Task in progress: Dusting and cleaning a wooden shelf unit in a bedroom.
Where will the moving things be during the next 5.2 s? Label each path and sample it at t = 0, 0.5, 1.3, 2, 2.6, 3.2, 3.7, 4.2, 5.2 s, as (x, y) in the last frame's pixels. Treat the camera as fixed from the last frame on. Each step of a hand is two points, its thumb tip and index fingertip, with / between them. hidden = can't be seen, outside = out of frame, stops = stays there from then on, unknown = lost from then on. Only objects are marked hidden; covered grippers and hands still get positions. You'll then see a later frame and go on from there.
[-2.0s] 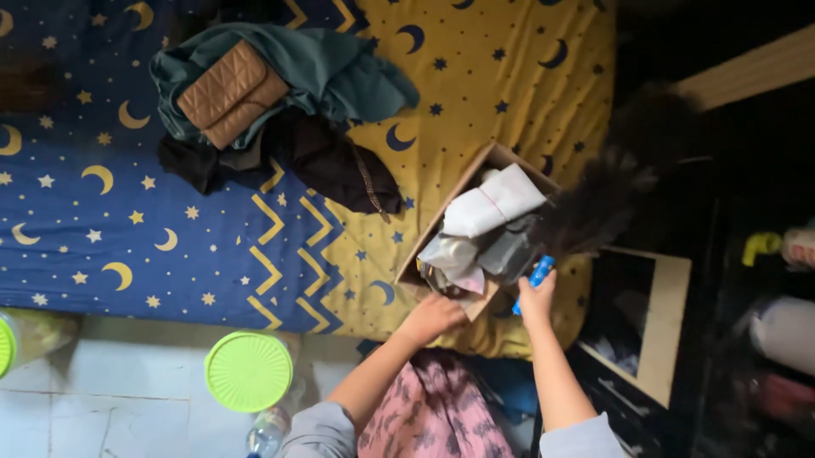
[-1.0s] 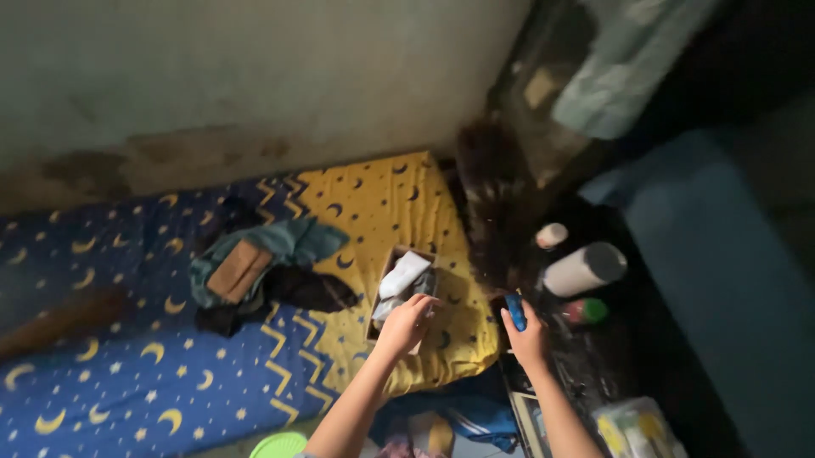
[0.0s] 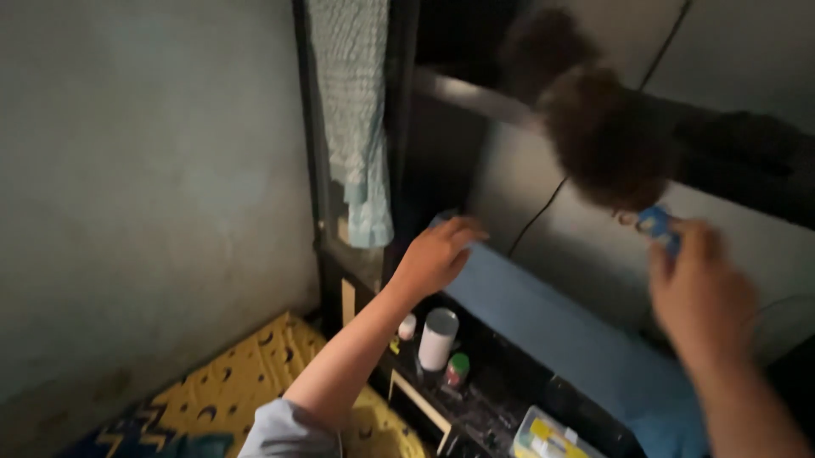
feather duster with blue handle: (605, 137) (710, 76) (542, 63) (444, 221) (622, 14) (581, 61) (482, 113) (515, 77) (560, 57)
left hand: (465, 252)/(482, 234) (497, 156)/(512, 117) (465, 136)/(489, 87) (364, 44)/(379, 15) (459, 97)/(474, 65) (451, 116)/(480, 75) (407, 79)/(419, 42) (485, 73)/(489, 46) (535, 54)/(504, 10)
right hand: (660, 248)/(688, 235) (759, 129)/(760, 145) (572, 97)/(579, 99) (522, 230)/(505, 211) (721, 58)/(735, 34) (630, 88)/(635, 93) (550, 112)/(548, 98) (589, 85)/(590, 85) (646, 41)/(658, 56)

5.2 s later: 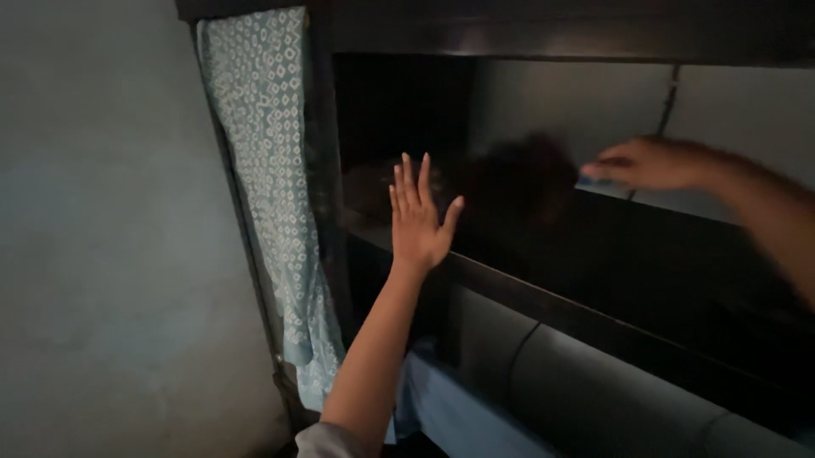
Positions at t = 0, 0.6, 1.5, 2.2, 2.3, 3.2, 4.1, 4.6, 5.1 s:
feather duster with blue handle: (497, 184) (559, 180) (490, 183) (391, 242) (380, 389) (531, 276) outside outside outside
left hand: (462, 200)/(422, 156) (470, 214)/(461, 207) (456, 218)/(452, 198) (426, 310)/(432, 299) (438, 382)/(441, 369) (562, 415)/(611, 383) outside outside outside
right hand: (581, 173)/(599, 180) (591, 196)/(616, 217) (521, 206)/(533, 213) (446, 325)/(466, 331) (452, 388)/(470, 383) (599, 422)/(620, 419) outside outside outside

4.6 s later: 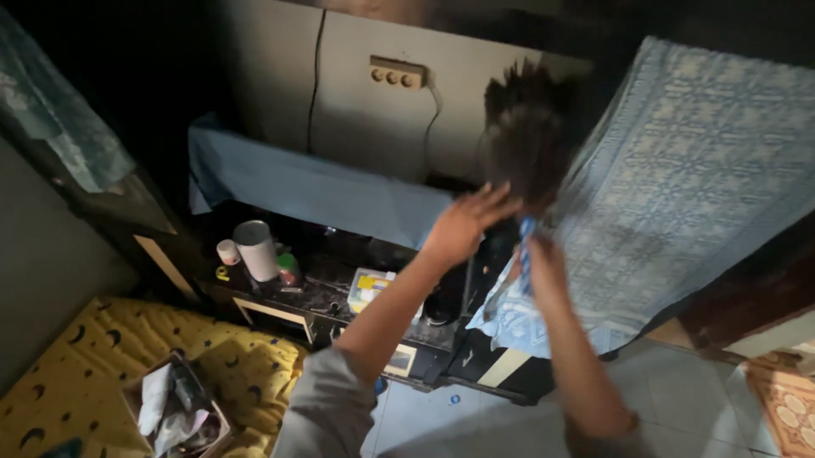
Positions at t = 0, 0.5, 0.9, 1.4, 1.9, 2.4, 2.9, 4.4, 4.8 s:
feather duster with blue handle: (528, 140) (569, 71) (570, 65) (517, 26) (368, 33) (356, 24) (303, 47) (195, 93) (195, 84)
left hand: (474, 228)/(517, 202) (534, 158)/(539, 160) (552, 140)/(548, 174) (483, 100)/(498, 131) (350, 108)/(366, 121) (304, 112)/(312, 115) (320, 130)/(336, 144) (229, 184)/(245, 178) (207, 175)/(219, 156)
right hand: (527, 236)/(522, 245) (568, 107)/(571, 123) (568, 93)/(566, 111) (503, 52)/(511, 69) (358, 57)/(367, 69) (346, 58)/(354, 72) (325, 84)/(322, 94) (217, 149)/(224, 136) (249, 150)/(252, 126)

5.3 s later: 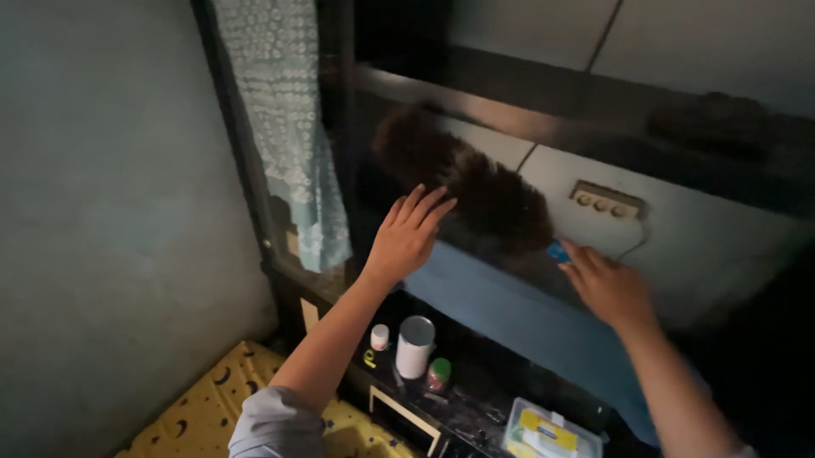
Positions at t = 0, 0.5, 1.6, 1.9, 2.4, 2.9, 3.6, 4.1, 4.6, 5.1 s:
feather duster with blue handle: (471, 188) (593, 159) outside outside outside (668, 82) (535, 45) (508, 71) (534, 71) (549, 81)
dark gray cleaning cloth: (708, 123) (708, 123) (748, 120) (739, 146) (538, 43) (443, 61) (374, 87) (384, 53) outside (493, 58)
left hand: (431, 228)/(451, 198) (532, 210)/(559, 162) (750, 135)/(778, 78) (735, 144)/(761, 114) (518, 63)/(543, 25) (429, 76)/(438, 41) (363, 101)/(370, 70) (371, 69)/(376, 35) (417, 12)/outside (477, 68)/(485, 41)
right hand: (563, 269)/(566, 239) (760, 251)/(761, 221) outside outside outside (693, 120)/(704, 136) (576, 67)/(580, 79) (573, 94)/(574, 92) (655, 93)/(651, 100) (616, 104)/(605, 101)

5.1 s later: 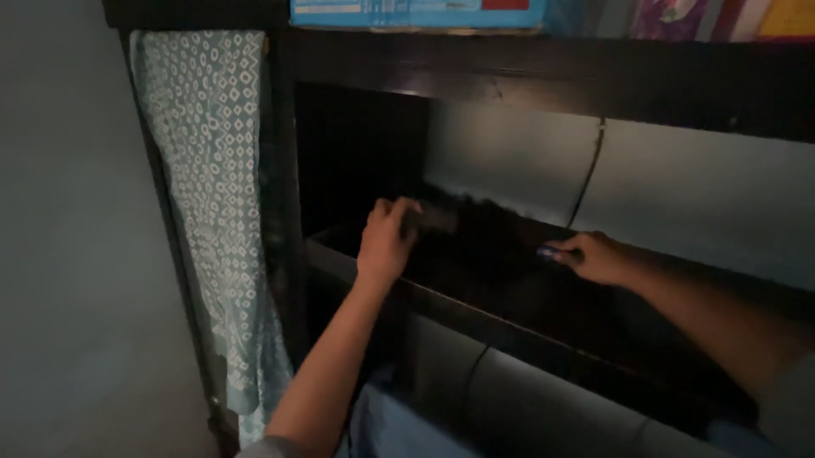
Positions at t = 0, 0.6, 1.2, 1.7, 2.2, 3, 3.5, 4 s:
feather duster with blue handle: (490, 232) (523, 198) (701, 268) (792, 244) (710, 275) outside outside outside
dark gray cleaning cloth: (427, 219) (431, 227) (443, 230) (460, 228) (577, 247) (680, 274) (689, 286) (705, 296)
left hand: (410, 230)/(414, 207) (413, 231)/(419, 209) (419, 235)/(428, 214) (441, 240)/(453, 214) (543, 253)/(566, 236) (662, 270)/(666, 235) (673, 280)/(675, 242) (687, 285)/(688, 247)
right hand: (556, 259)/(547, 252) (632, 228)/(626, 219) (800, 340)/outside outside outside outside outside outside

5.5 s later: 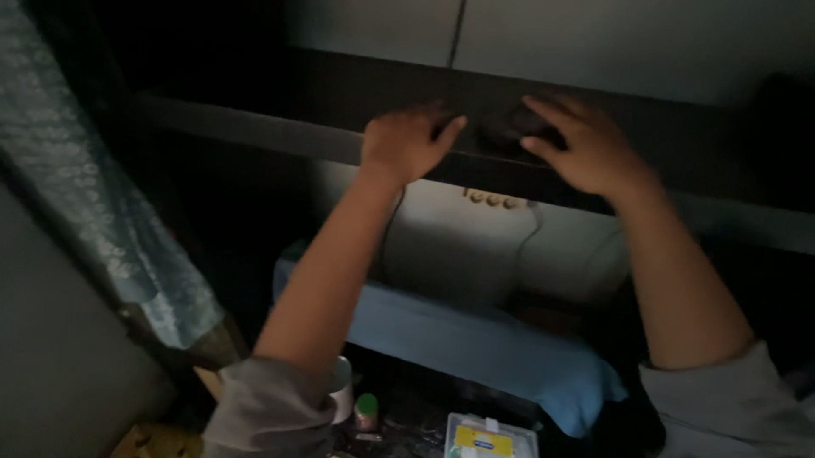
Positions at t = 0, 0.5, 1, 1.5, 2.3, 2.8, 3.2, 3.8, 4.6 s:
dark gray cleaning cloth: (520, 129) (507, 131) hidden hidden (515, 133) (528, 141) (520, 121) (378, 108) (435, 45)
left hand: (462, 123)/(444, 111) (435, 119)/(421, 126) unknown
right hand: (525, 142)/(530, 100) (520, 143)/(522, 101) (527, 154)/(532, 135) (516, 166)/(502, 156) (528, 156)/(523, 121) (549, 155)/(550, 147) (498, 69)/(510, 66) (360, 65)/(361, 51) outside

